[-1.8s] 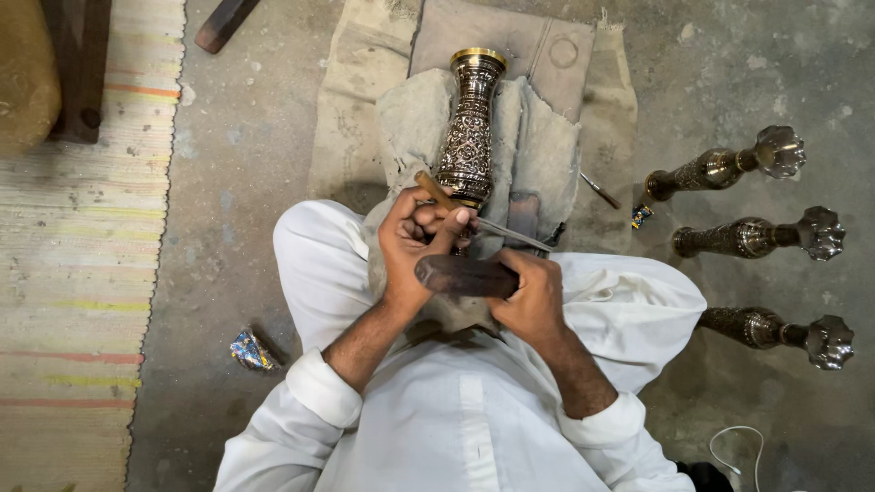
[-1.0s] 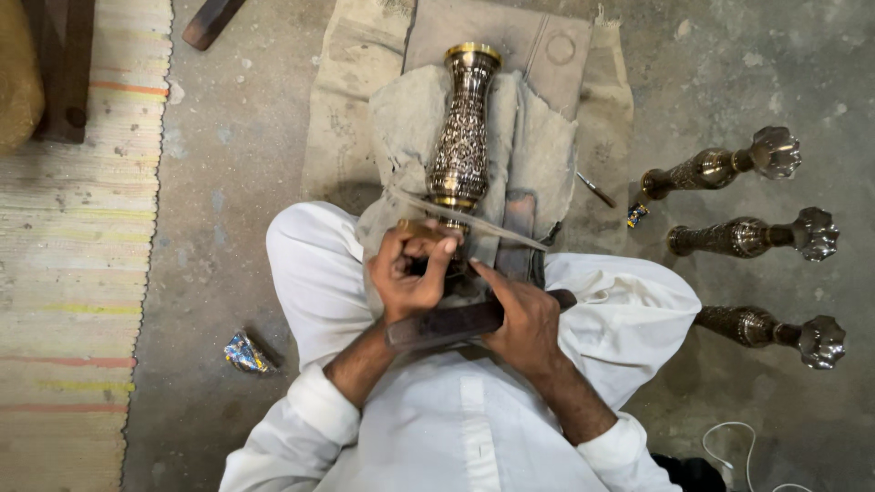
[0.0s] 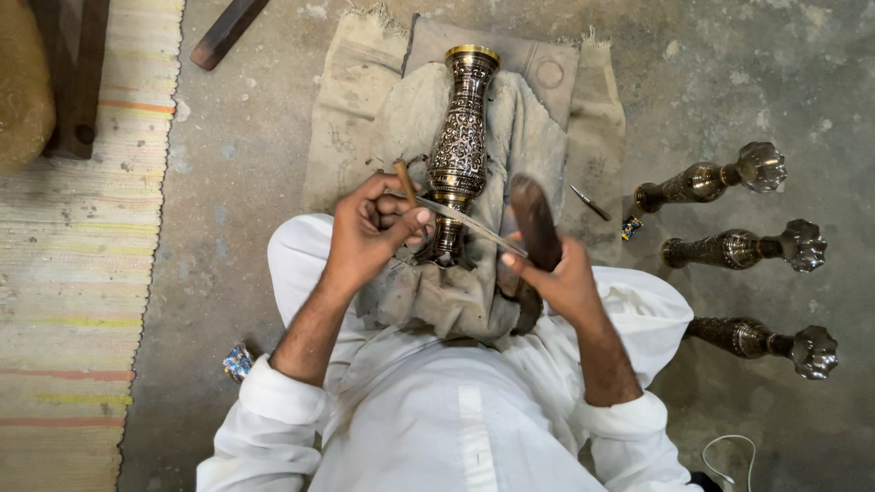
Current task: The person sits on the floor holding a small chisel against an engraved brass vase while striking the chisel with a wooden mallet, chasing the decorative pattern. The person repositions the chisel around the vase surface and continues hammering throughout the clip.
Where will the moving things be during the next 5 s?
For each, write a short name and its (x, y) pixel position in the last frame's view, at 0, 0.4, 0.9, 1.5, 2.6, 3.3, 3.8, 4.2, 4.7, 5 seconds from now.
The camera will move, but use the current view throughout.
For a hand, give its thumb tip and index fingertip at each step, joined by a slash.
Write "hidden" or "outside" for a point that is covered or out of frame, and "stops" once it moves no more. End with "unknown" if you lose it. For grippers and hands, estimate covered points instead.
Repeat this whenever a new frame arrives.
dark wooden mallet stick: (536, 239) (561, 242) (572, 222) (583, 201) (596, 177) (606, 155) (594, 163) (577, 177) (592, 139) (573, 166)
small chisel with tan handle: (409, 189) (477, 200) (484, 204) (484, 203) (483, 203) (478, 201) (473, 202) (470, 203) (465, 201) (437, 180)
left hand: (423, 214)/(419, 190) (477, 226)/(480, 192) (480, 233)/(479, 199) (478, 231)/(478, 202) (477, 233)/(479, 200) (475, 230)/(479, 196) (468, 230)/(474, 201) (465, 229)/(472, 200) (460, 227)/(469, 200) (446, 207)/(447, 184)
right hand: (508, 263)/(517, 244) (545, 261)/(539, 240) (560, 241)/(565, 218) (573, 228)/(586, 203) (577, 216)/(592, 191) (582, 201)/(597, 175) (588, 191)/(592, 165) (583, 188)/(589, 154) (583, 177)/(588, 145) (575, 197)/(581, 172)

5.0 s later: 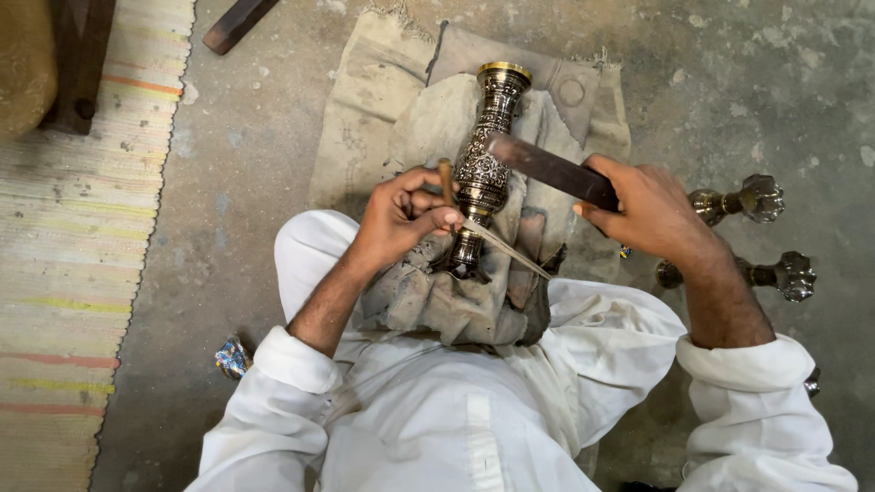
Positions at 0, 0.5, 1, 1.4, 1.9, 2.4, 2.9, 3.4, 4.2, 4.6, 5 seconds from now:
dark wooden mallet stick: (581, 183) (607, 178) (618, 184) (621, 190) (624, 193) (629, 191) (604, 212) (602, 214) (617, 190) (626, 190) (608, 214)
small chisel with tan handle: (447, 186) (480, 206) (478, 206) (475, 210) (474, 209) (488, 208) stops
left hand: (454, 213)/(457, 190) (474, 231)/(480, 199) (473, 230)/(481, 201) (467, 230)/(479, 201) (469, 228)/(478, 200) (480, 233)/(488, 201) (486, 234)/(490, 206) (487, 233)/(489, 203) (482, 235)/(488, 208) (484, 235)/(492, 207) (482, 230)/(489, 200)
right hand: (580, 213)/(588, 189) (597, 203)/(605, 176) (608, 200)/(604, 170) (611, 202)/(605, 174) (622, 207)/(614, 178) (627, 205)/(620, 176) (590, 237)/(607, 217) (603, 228)/(610, 204) (599, 223)/(614, 201) (602, 228)/(615, 206) (606, 228)/(617, 210)

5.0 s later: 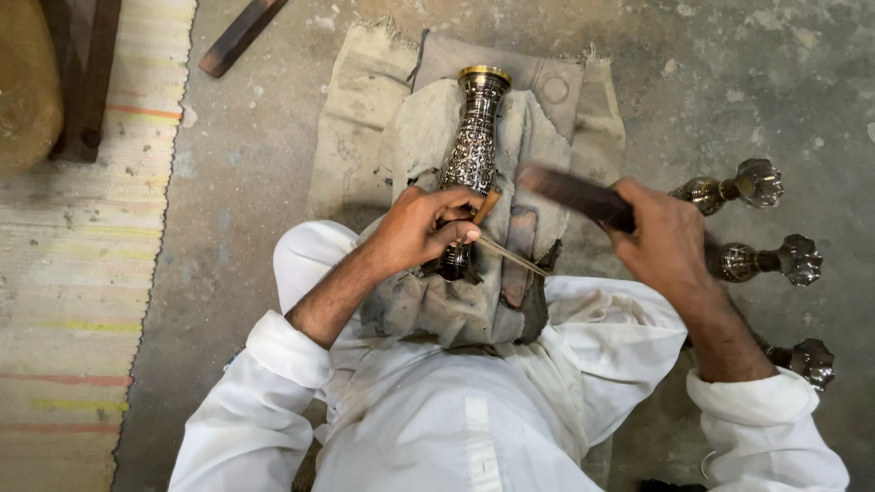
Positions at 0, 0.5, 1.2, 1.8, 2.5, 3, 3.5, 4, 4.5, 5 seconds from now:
dark wooden mallet stick: (604, 208) (617, 227) (588, 211) (589, 213) (599, 202) (614, 199) (608, 193) (554, 237) (475, 272) (522, 253)
small chisel with tan handle: (483, 212) (480, 207) (488, 213) (488, 214) (490, 215) (489, 214) (489, 213) (418, 186) (415, 195) (457, 204)
left hand: (478, 231)/(483, 201) (479, 229)/(480, 201) (484, 238)/(484, 211) (485, 239)/(485, 209) (482, 239)/(486, 210) (481, 237)/(486, 207) (483, 238)/(487, 210) (428, 211)/(424, 187) (431, 221)/(425, 196) (460, 232)/(460, 202)
right hand: (603, 222)/(613, 203) (605, 238)/(596, 209) (585, 231)/(589, 207) (584, 231)/(593, 210) (579, 233)/(595, 210) (586, 225)/(601, 211) (589, 222)/(605, 204) (526, 272)/(541, 256) (468, 284)/(487, 266) (491, 290)/(511, 273)

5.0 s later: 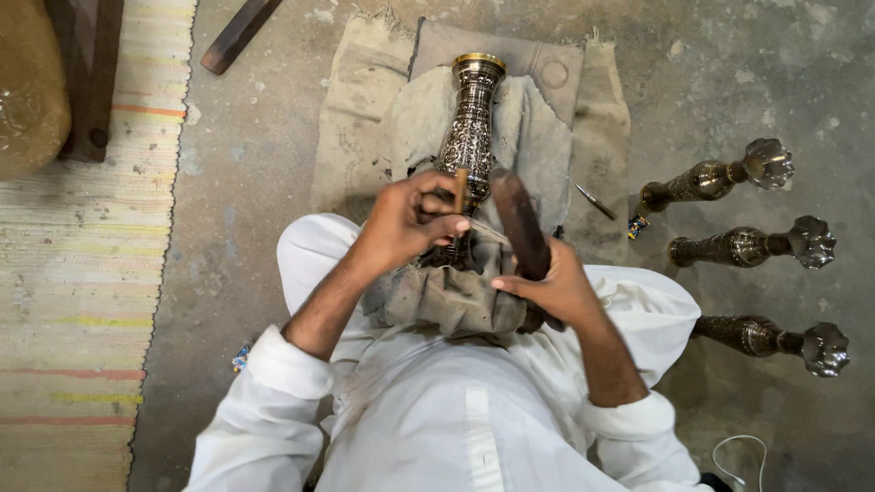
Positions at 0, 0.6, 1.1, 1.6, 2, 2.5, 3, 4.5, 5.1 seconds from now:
dark wooden mallet stick: (526, 243) (579, 212) (591, 207) (598, 188) (588, 195) (589, 189) (594, 180) (601, 171) (590, 185)
small chisel with tan handle: (459, 194) (486, 206) (490, 206) (489, 210) (485, 209) (481, 208) (481, 206) (468, 207) (459, 193)
left hand: (463, 222)/(463, 193) (484, 236)/(483, 202) (484, 236)/(486, 203) (483, 241)/(485, 207) (481, 240)/(483, 208) (475, 239)/(479, 205) (477, 236)/(476, 207) (467, 231)/(471, 205) (465, 219)/(463, 191)
right hand: (496, 280)/(516, 263) (568, 239)/(576, 222) (587, 226)/(602, 203) (589, 219)/(599, 189) (586, 217)/(599, 192) (592, 211)/(602, 186) (591, 200)/(597, 175) (594, 183)/(581, 149) (578, 216)/(595, 196)

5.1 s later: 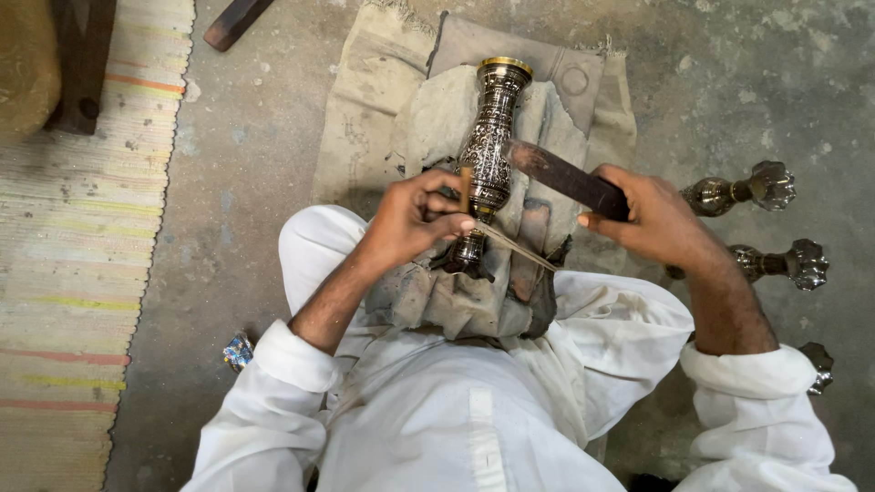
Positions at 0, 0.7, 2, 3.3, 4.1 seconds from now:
dark wooden mallet stick: (595, 194) (607, 205) (609, 207) (609, 219) (617, 178)
small chisel with tan handle: (465, 193) (499, 206) (499, 211) (476, 196) (481, 204)
left hand: (469, 220)/(469, 191) (491, 234)/(493, 199) (490, 235)/(498, 204) (477, 219)/(485, 187) (479, 228)/(481, 191)
right hand: (581, 224)/(599, 205) (597, 228)/(607, 205) (606, 231)/(615, 207) (607, 230)/(612, 209) (619, 198)/(606, 168)

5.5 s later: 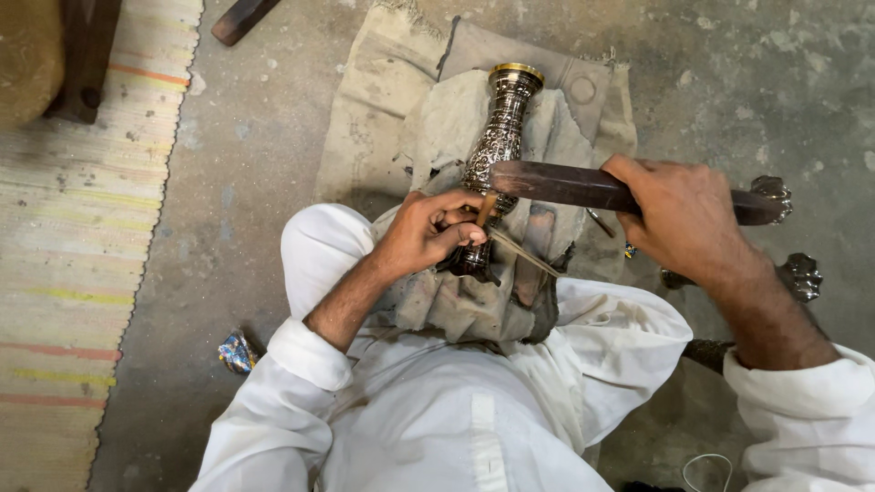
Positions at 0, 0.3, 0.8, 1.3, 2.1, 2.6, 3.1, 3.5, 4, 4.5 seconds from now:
dark wooden mallet stick: (632, 193) (632, 178) (642, 198) (490, 272) (556, 248) (596, 207) (592, 215) (587, 204) (602, 203) (596, 185)
small chisel with tan handle: (484, 213) (487, 211) (486, 206) (442, 196) (495, 208) (492, 211) (489, 210) stops
left hand: (479, 233)/(485, 202) (486, 229)/(490, 193) (483, 227)/(485, 197) (458, 222)/(453, 198) (487, 234)/(495, 203) (485, 240)/(490, 206) (480, 239)/(486, 207) stops
right hand: (622, 205)/(619, 178) (631, 200)/(625, 168) (630, 208)/(621, 185) (479, 288)/(504, 271) (535, 268)/(534, 247) (585, 234)/(601, 214) (587, 230)/(599, 209) (588, 225)/(598, 201) (594, 218)/(596, 192) (597, 209)/(600, 185)

